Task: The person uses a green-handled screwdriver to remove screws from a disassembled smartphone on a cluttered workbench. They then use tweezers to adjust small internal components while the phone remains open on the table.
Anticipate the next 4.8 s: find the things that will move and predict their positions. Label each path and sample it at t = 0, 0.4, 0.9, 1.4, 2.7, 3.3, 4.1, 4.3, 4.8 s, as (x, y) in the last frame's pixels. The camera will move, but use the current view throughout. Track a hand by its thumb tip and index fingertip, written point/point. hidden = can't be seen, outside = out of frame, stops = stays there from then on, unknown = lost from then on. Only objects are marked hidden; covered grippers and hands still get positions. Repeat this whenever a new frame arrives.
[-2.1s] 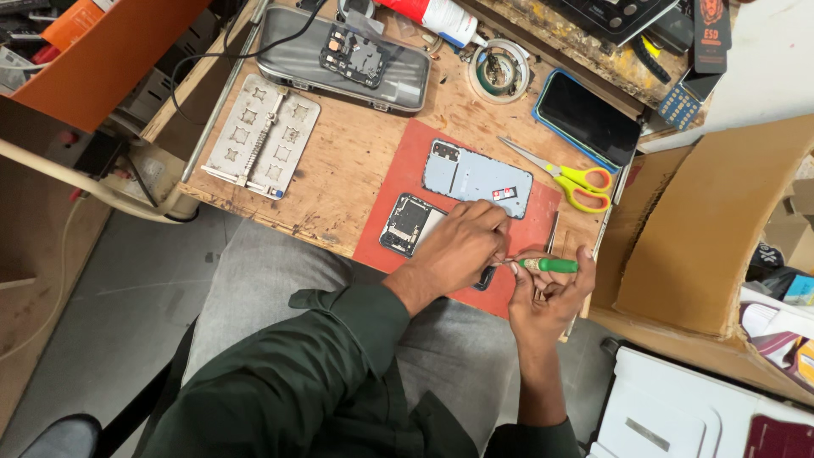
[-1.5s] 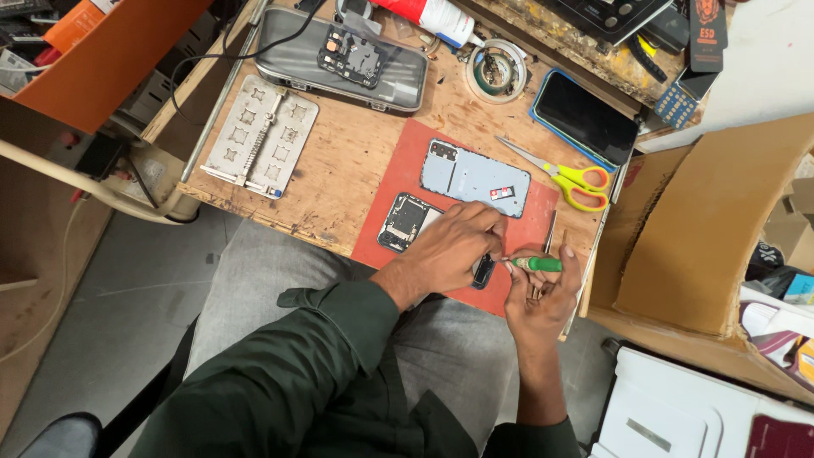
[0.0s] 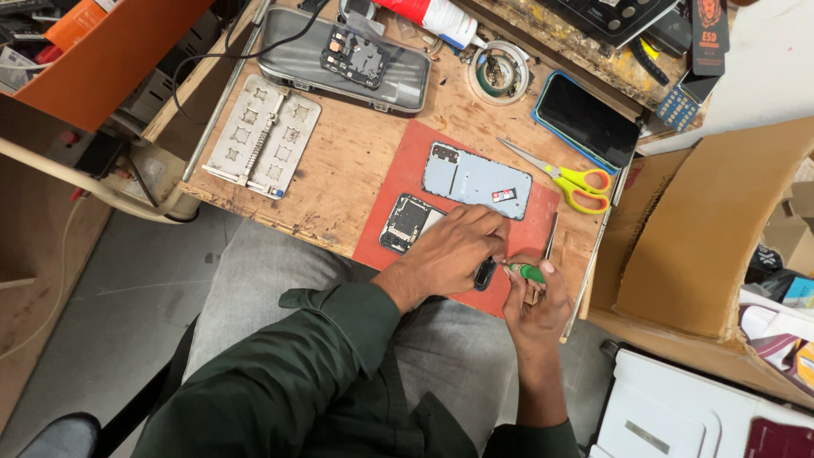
green-handled screwdriver: (525, 270) (526, 270) (531, 263) (540, 262) (533, 259) (542, 261) (540, 259) (541, 264) (538, 266)
left hand: (477, 262)/(493, 259) (477, 263)/(493, 261) (476, 265)/(495, 262) (475, 263)/(495, 259) (473, 235)/(488, 221) (476, 195)/(477, 189) (466, 261)/(458, 252) stops
right hand: (515, 267)/(549, 261) (514, 269)/(547, 261) (522, 264)/(554, 241) (546, 261)/(557, 242) (523, 247)/(540, 232) (537, 250)/(549, 236) (538, 257)/(572, 225) (537, 246)/(554, 240) (536, 263)/(552, 260)

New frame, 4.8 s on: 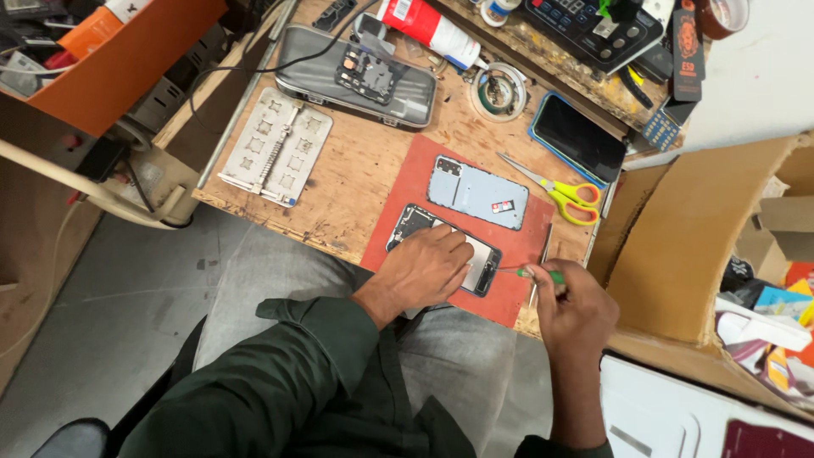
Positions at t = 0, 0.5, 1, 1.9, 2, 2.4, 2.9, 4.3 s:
green-handled screwdriver: (537, 274) (538, 265) (538, 267) (534, 265) (533, 268) (545, 271) (501, 286) (466, 297)
left hand: (468, 270)/(462, 261) (469, 269)/(463, 260) (469, 269)/(464, 261) (474, 295)/(467, 287) (471, 296)/(465, 291) (469, 307)/(460, 299) (443, 315)/(434, 307) (424, 314)/(434, 296)
right hand: (535, 270)/(549, 268) (533, 263)/(548, 248) (539, 264)/(551, 237) (531, 265)/(555, 239) (529, 271)/(553, 241) (522, 267)/(577, 240) (482, 288)/(542, 253) (461, 304)/(485, 267)

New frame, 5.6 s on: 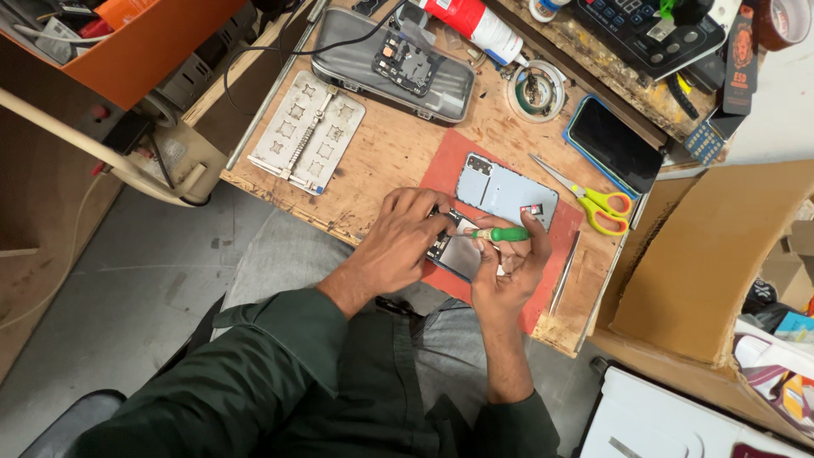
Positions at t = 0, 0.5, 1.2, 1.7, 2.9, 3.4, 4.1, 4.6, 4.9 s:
green-handled screwdriver: (492, 234) (490, 235) (474, 235) (470, 231) (483, 234) (485, 228) (484, 232) (488, 236) (476, 236)
left hand: (426, 258)/(447, 231) (423, 251)/(448, 229) (425, 246)/(446, 229) (426, 245)/(446, 230) (432, 257)/(451, 218) (435, 263)/(452, 216) (436, 266)/(452, 212) (440, 268)/(450, 217) (434, 273)/(450, 220)
right hand: (482, 237)/(525, 212) (481, 239)/(519, 215) (472, 241)/(492, 217) (473, 232)/(477, 209) (482, 213)/(493, 201) (473, 217)/(492, 193) (490, 234)/(497, 194) (486, 230)/(488, 205) (461, 231)/(474, 219)

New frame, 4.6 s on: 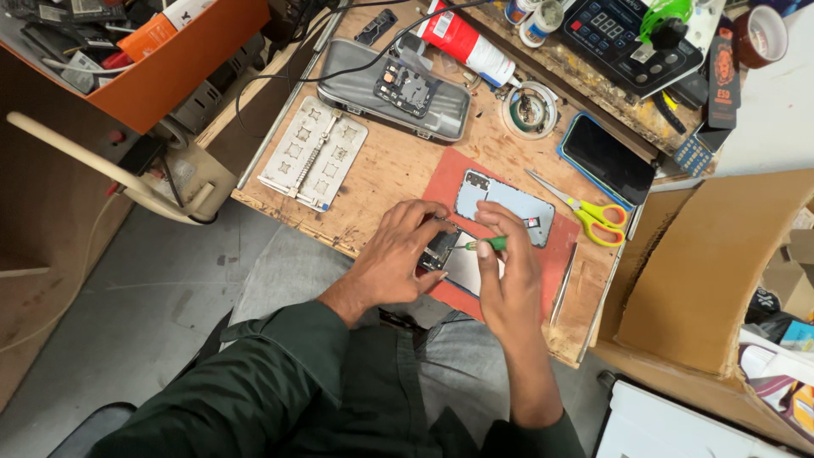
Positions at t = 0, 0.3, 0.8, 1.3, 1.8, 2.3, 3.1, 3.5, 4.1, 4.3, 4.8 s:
green-handled screwdriver: (485, 244) (473, 245) (483, 242) (481, 243) (588, 259) (568, 265) (542, 274) stops
black SIM tray: (530, 223) (530, 223) (530, 223) (530, 223) (530, 223) (530, 223) (530, 223) (530, 223) (539, 218) (505, 207) (375, 200)
red and white SIM card: (522, 223) (522, 223) (522, 223) (522, 223) (522, 223) (522, 223) (531, 223) (559, 223) (569, 230) (559, 228) (381, 201)
left hand: (441, 278)/(449, 229) (435, 283)/(450, 231) (439, 281)/(448, 230) (437, 281)/(447, 234) (437, 284)/(448, 253) (438, 283)/(448, 253) (517, 279)/(520, 222) (526, 239)/(517, 229) (523, 229)/(527, 220) (492, 211)/(491, 207) (360, 210)/(363, 203)
right hand: (483, 239)/(485, 215) (460, 241)/(472, 229) (475, 246)/(488, 212) (468, 235)/(482, 217) (574, 260)/(600, 234) (548, 231)/(551, 220) (536, 223)/(534, 215) (565, 222)/(562, 218) (571, 229)/(571, 222) (562, 227)/(565, 213) (387, 198)/(385, 192)

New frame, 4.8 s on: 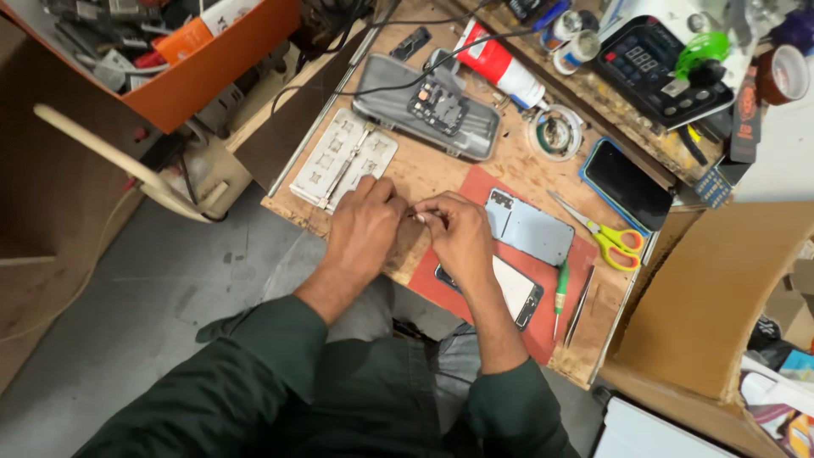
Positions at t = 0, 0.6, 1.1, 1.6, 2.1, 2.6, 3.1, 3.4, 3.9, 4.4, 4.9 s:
red and white SIM card: (421, 216) (405, 210) stops
left hand: (395, 222)/(399, 215) (387, 247)/(399, 212) stops
right hand: (423, 212)/(421, 206) (413, 210)/(411, 201) (427, 215)/(415, 205) (427, 224)/(412, 210) (425, 222)/(412, 208) (421, 230)/(412, 211) (424, 231)/(415, 209) (425, 229)/(412, 210) (419, 242)/(416, 210) (422, 248)/(415, 216) (424, 252)/(415, 214)

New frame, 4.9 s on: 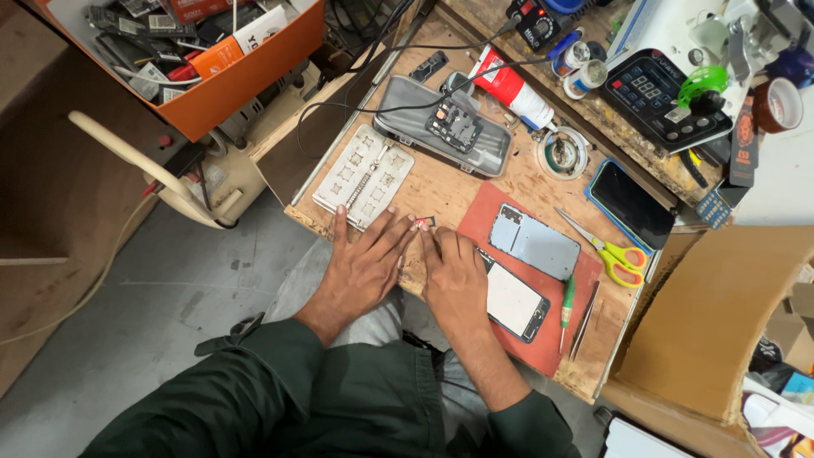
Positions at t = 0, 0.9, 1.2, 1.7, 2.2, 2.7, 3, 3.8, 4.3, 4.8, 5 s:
green-handled screwdriver: (567, 309) (567, 309) (567, 309) (567, 309) (567, 309) (567, 309) (577, 306) (559, 395) (543, 397) (530, 399) (531, 401)
left hand: (399, 258)/(412, 225) (396, 259)/(411, 225) (394, 260)/(411, 222) (494, 329)/(498, 309) (513, 386)/(519, 374) (492, 373)/(490, 368) (495, 389)/(483, 375) (502, 395)/(500, 389) (495, 398)/(490, 392) stops
right hand: (434, 263)/(426, 225) (535, 276)/(536, 255) (577, 272)/(579, 262) (553, 304)/(550, 301) (515, 382)/(506, 377) (552, 362)/(555, 347) (570, 314)/(587, 295) (541, 396)/(605, 371) (529, 400)/(576, 371) (516, 403)/(548, 384) (516, 405)/(548, 387)

